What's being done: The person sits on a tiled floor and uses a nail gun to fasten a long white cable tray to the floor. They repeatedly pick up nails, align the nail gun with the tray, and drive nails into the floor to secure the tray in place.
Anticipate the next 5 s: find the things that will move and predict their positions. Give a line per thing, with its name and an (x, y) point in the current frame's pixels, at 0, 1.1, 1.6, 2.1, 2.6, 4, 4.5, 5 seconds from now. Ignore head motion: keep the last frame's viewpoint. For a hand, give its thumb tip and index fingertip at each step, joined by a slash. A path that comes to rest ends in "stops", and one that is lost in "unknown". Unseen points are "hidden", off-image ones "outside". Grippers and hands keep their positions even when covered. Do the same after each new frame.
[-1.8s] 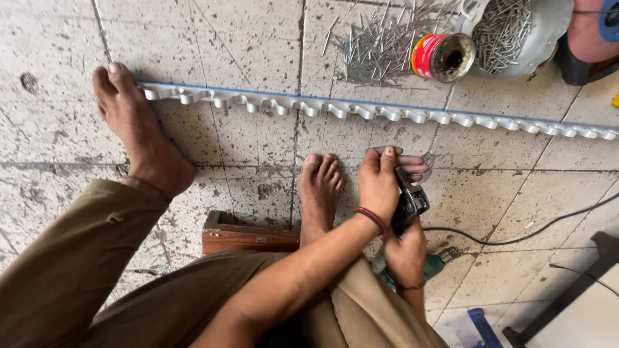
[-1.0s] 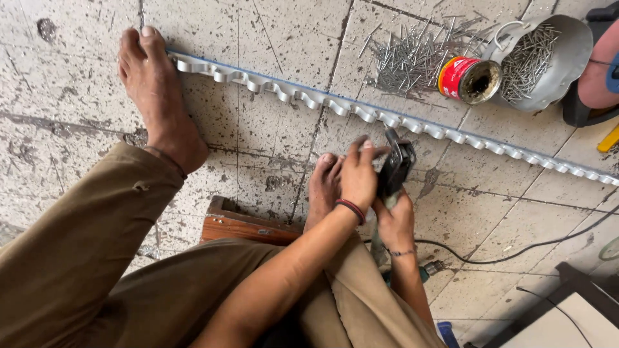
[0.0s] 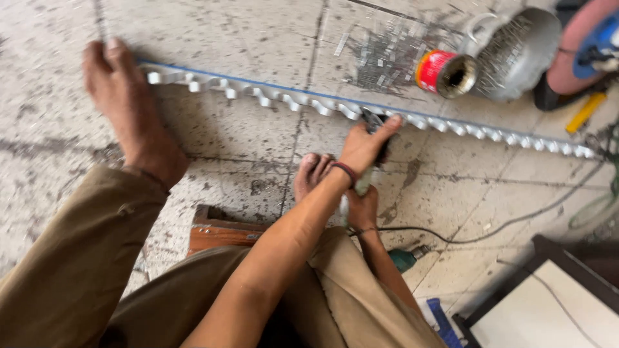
long white wavy tray with blue edge: (382, 113) (382, 113) (382, 113) (382, 113) (382, 113) outside outside hidden
black hand rivet gun with pale green handle: (372, 162) (375, 154) (369, 158) (373, 156) (415, 182) (374, 199) stops
left hand: (400, 119)/(384, 139) (399, 102)/(386, 124) (400, 113)/(382, 134) (398, 111)/(379, 126) (424, 125)/(398, 145) outside outside unknown
right hand: (344, 182)/(343, 183) (345, 192)/(356, 196) (339, 184)/(340, 189) (347, 182)/(344, 179) (396, 237)/(389, 224) outside outside (479, 162)/(504, 136)

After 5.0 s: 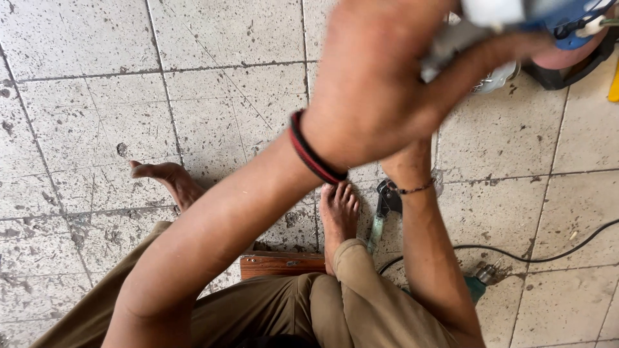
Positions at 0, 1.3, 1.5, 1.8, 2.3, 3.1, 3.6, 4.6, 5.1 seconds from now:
long white wavy tray with blue edge: hidden (556, 186) (583, 216) (528, 208) (478, 150) (468, 131) (435, 134) stops
small bunch of rivet nails: hidden hidden hidden hidden hidden hidden hidden (437, 140) (363, 184)
right hand: (421, 132)/(432, 106) (529, 207)/(569, 195) outside (520, 227)/(518, 180) (402, 165)/(397, 153) (468, 79)/(478, 72) (468, 66)/(477, 58) (446, 138)/(451, 132) (372, 215)/(413, 197)

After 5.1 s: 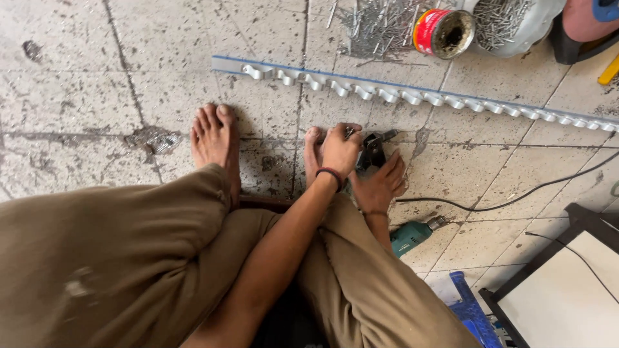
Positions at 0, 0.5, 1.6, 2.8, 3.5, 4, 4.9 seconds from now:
long white wavy tray with blue edge: (435, 99) (435, 99) (435, 99) (435, 99) (435, 99) (435, 99) (411, 89)
black hand rivet gun with pale green handle: (370, 159) (405, 200) (408, 180) (425, 173) (384, 169) (431, 187) (401, 135)
small bunch of rivet nails: (349, 131) (367, 130) (377, 118) (410, 125) hidden hidden hidden
left hand: (361, 131)/(361, 130) (374, 132)/(381, 130) (392, 118)/(375, 117) (407, 127)/(413, 120) (379, 122)/(383, 119) (435, 120)/(430, 129) (385, 97)/(390, 77)
right hand: (353, 165)/(397, 151) (409, 195)/(395, 186) (408, 171)/(404, 168) (432, 163)/(419, 159) (377, 179)/(394, 165) (408, 209)/(435, 188) (386, 134)/(391, 128)

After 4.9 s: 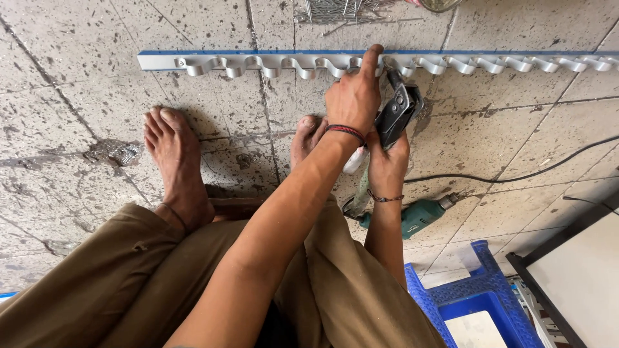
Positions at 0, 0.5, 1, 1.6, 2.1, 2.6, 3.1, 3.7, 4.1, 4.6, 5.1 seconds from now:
black hand rivet gun with pale green handle: (390, 126) (385, 121) (391, 117) (397, 109) (398, 117) (396, 110) (406, 109) (402, 110) (403, 98) (407, 120) (404, 125)
left hand: (371, 74)/(375, 47) (370, 77)/(374, 51) (373, 86)/(373, 51) (427, 118)/(396, 105) (448, 80)/(420, 107) (439, 74)/(415, 102) (459, 67)/(426, 95) (443, 58)/(422, 90) (443, 64)/(416, 87) (440, 41)/(413, 86) (423, 10)/(410, 78)
right hand: (369, 128)/(377, 117) (371, 133)/(386, 118) (369, 135)/(376, 131) (354, 136)/(365, 134) (368, 156)/(369, 158) (368, 152)/(373, 153) (352, 158)/(354, 152) (373, 142)/(373, 142) (375, 142)/(371, 142) (388, 169)/(388, 174) (387, 168)/(384, 184)

